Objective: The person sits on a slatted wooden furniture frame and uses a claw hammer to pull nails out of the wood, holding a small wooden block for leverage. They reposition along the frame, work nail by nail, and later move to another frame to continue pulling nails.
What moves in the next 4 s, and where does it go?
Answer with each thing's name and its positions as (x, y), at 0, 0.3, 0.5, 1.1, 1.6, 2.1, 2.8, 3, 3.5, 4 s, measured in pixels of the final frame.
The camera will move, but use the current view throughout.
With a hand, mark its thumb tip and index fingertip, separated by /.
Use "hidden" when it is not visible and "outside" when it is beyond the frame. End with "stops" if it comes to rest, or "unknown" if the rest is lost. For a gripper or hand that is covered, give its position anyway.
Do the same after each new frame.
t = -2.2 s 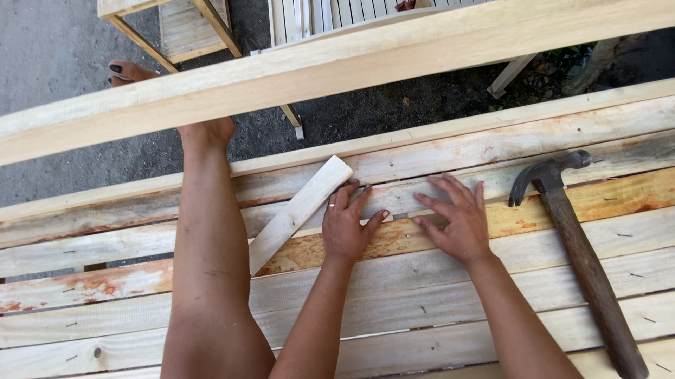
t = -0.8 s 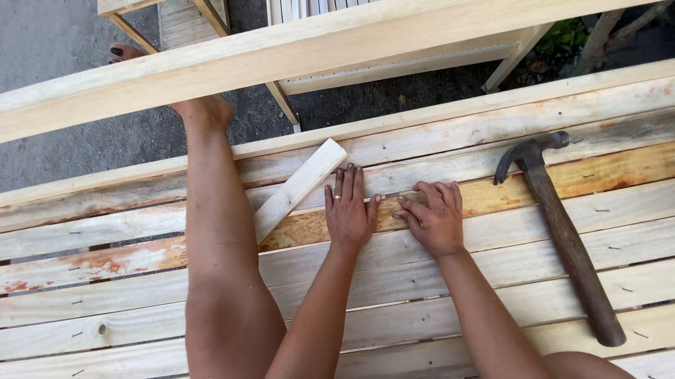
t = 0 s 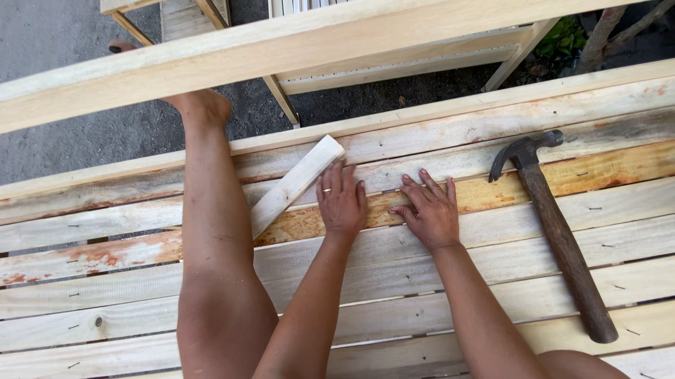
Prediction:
claw hammer with wooden handle: (551, 214) (551, 214) (551, 214) (551, 214) (551, 214) (551, 214) (551, 214) (551, 214) (539, 217) outside
small pale wooden block: (293, 185) (293, 175) (303, 159) (329, 218) hidden hidden (317, 221) (341, 264) (365, 294) (413, 369)
left hand: (362, 179)/(350, 159) (328, 163)/(301, 146) (327, 134)/(298, 121) (358, 198)/(331, 198) (377, 225)/(357, 220) (360, 226)/(355, 217) (346, 213)/(325, 207) (362, 244)/(351, 246) (402, 282)/(381, 283) outside/(425, 360)
right hand: (395, 209)/(402, 188) (394, 207)/(402, 191) (395, 205)/(402, 189) (396, 208)/(402, 193) (248, 220)/(257, 191) (288, 244)/(307, 244) (511, 220)/(523, 204) (510, 214)/(525, 196) (514, 210)/(547, 204) outside

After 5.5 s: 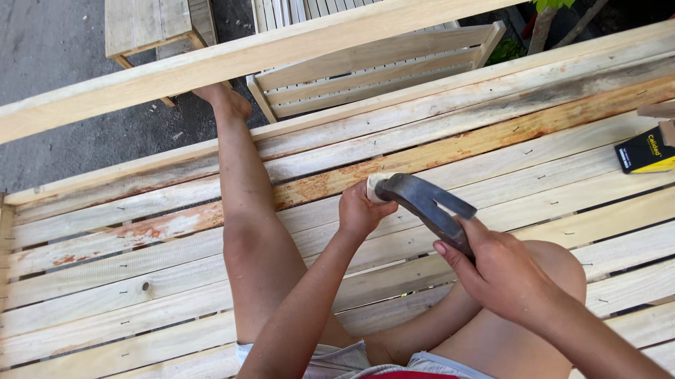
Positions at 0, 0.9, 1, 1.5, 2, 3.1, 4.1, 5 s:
claw hammer with wooden handle: (456, 234) (518, 189) (518, 189) (518, 189) (518, 189) (503, 180) (473, 220) (458, 191)
small pale wooden block: (377, 192) (345, 220) (349, 221) (343, 223) (341, 204) (344, 186) (332, 195) (335, 188)
left hand: (396, 203)/(386, 190) (365, 208)/(339, 177) (368, 205)/(338, 174) (396, 247)/(378, 218) (361, 206)/(332, 179) (371, 188)/(365, 187) (358, 195)/(347, 189) (362, 194)/(355, 186)
right hand: (442, 246)/(458, 227) (403, 233)/(416, 220) (394, 238)/(406, 227) (395, 238)/(404, 233) (399, 220)/(409, 217) (497, 176)/(487, 182) (450, 217)/(466, 214) (397, 221)/(400, 222)

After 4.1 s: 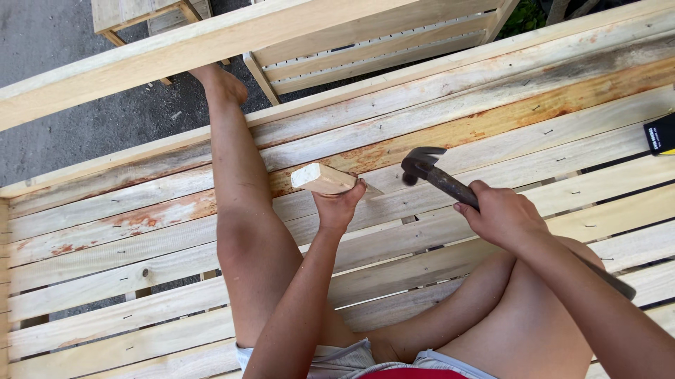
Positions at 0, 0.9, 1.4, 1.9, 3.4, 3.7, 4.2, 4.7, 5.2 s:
claw hammer with wooden handle: (485, 208) (470, 177) stops
small pale wooden block: (333, 181) (336, 174) (339, 175) (338, 178) (367, 138) (511, 120) (503, 142) stops
left hand: (362, 181)/(350, 175) (366, 180)/(358, 172) (368, 183)/(360, 175) (368, 182)/(358, 175) (378, 132)/(367, 128) (392, 186)/(382, 168) (393, 227)/(380, 195) (396, 232)/(378, 205) (396, 231)/(378, 205)
right hand: (460, 205)/(477, 201) (402, 207)/(405, 208) (404, 209)/(406, 210) (404, 211)/(407, 213) (398, 197)/(418, 150) (503, 162)/(536, 136) (435, 206)/(431, 185) (431, 225)/(422, 195) (430, 224)/(423, 194)

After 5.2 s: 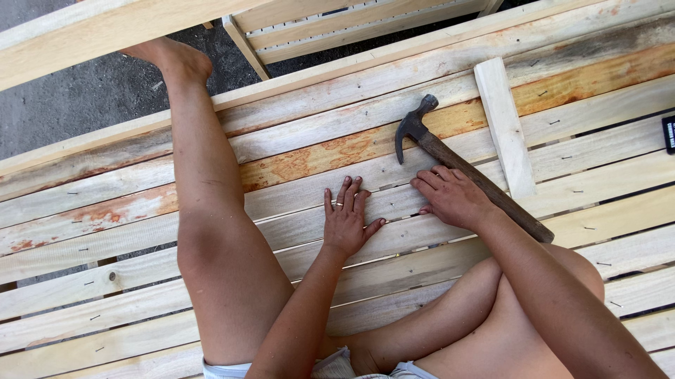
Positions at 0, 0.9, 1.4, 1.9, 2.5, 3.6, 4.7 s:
claw hammer with wooden handle: (466, 172) (466, 172) (466, 172) (464, 166) (491, 180) (487, 197) (497, 208)
left hand: (385, 220)/(367, 193) (385, 219)/(367, 191) (385, 218)/(367, 192) (384, 218)/(367, 190) (361, 190)/(344, 160) stops
right hand: (421, 214)/(415, 182) (420, 212)/(415, 178) (419, 212)/(414, 178) (438, 173)/(451, 144) (461, 194)/(476, 180) (472, 215)/(480, 207) (483, 222)/(486, 209)

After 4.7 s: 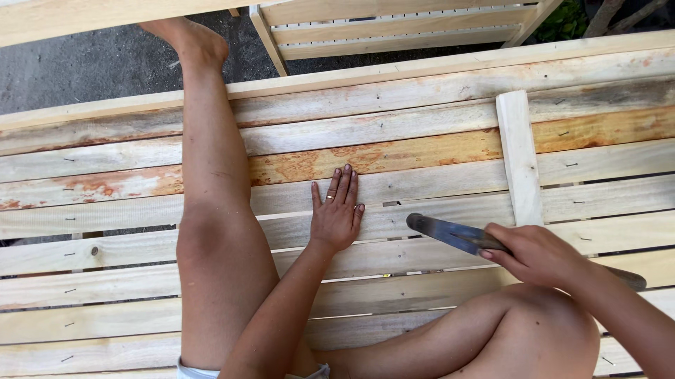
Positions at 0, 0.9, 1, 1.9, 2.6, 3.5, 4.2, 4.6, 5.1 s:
claw hammer with wooden handle: (504, 246) (484, 228) (486, 246) (572, 158) (573, 158) (510, 178) (499, 182) (467, 196) (498, 173)
small pale wooden block: (520, 160) (520, 160) (520, 160) (520, 160) (462, 127) (341, 133) stops
left hand: (362, 205)/(352, 173) (361, 205)/(352, 172) (362, 206)/(353, 172) (437, 194)/(447, 178) (487, 132)/(462, 100) (391, 188)/(377, 192) (386, 190)/(379, 195) (389, 193)/(382, 198) (395, 187)/(388, 194)
right hand: (486, 256)/(490, 243) (461, 238)/(465, 233) (458, 247)/(468, 240) (565, 153)/(550, 169) (562, 155)/(550, 172) (482, 159)/(499, 169) (469, 164)/(486, 175) (447, 182)/(455, 195) (467, 156)/(490, 151)

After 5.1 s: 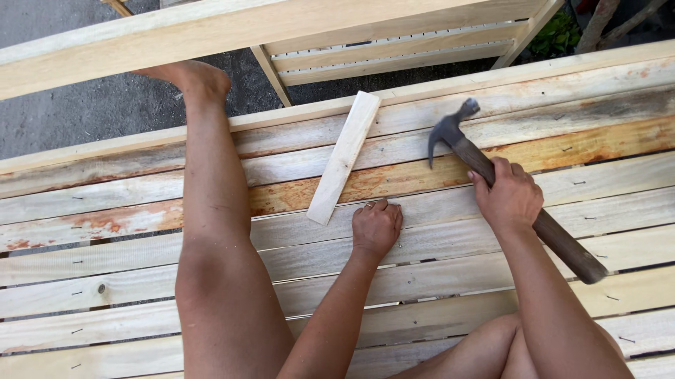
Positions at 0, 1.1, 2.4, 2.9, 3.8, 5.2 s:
claw hammer with wooden handle: (504, 189) (496, 190) (491, 186) (483, 177) (501, 227) (448, 214)
small pale wooden block: (344, 157) (344, 157) (319, 189) (324, 224) (339, 224) (311, 223)
left hand: (400, 208)/(393, 216) (395, 207)/(389, 214) (354, 195)/(330, 183) (359, 224)/(347, 219) (376, 233)/(358, 216) (349, 204)/(337, 205)
right hand: (471, 174)/(494, 167) (470, 177)/(488, 167) (465, 177)/(486, 167) (470, 167)/(480, 174) (463, 229)/(482, 219) (427, 219)/(441, 219)

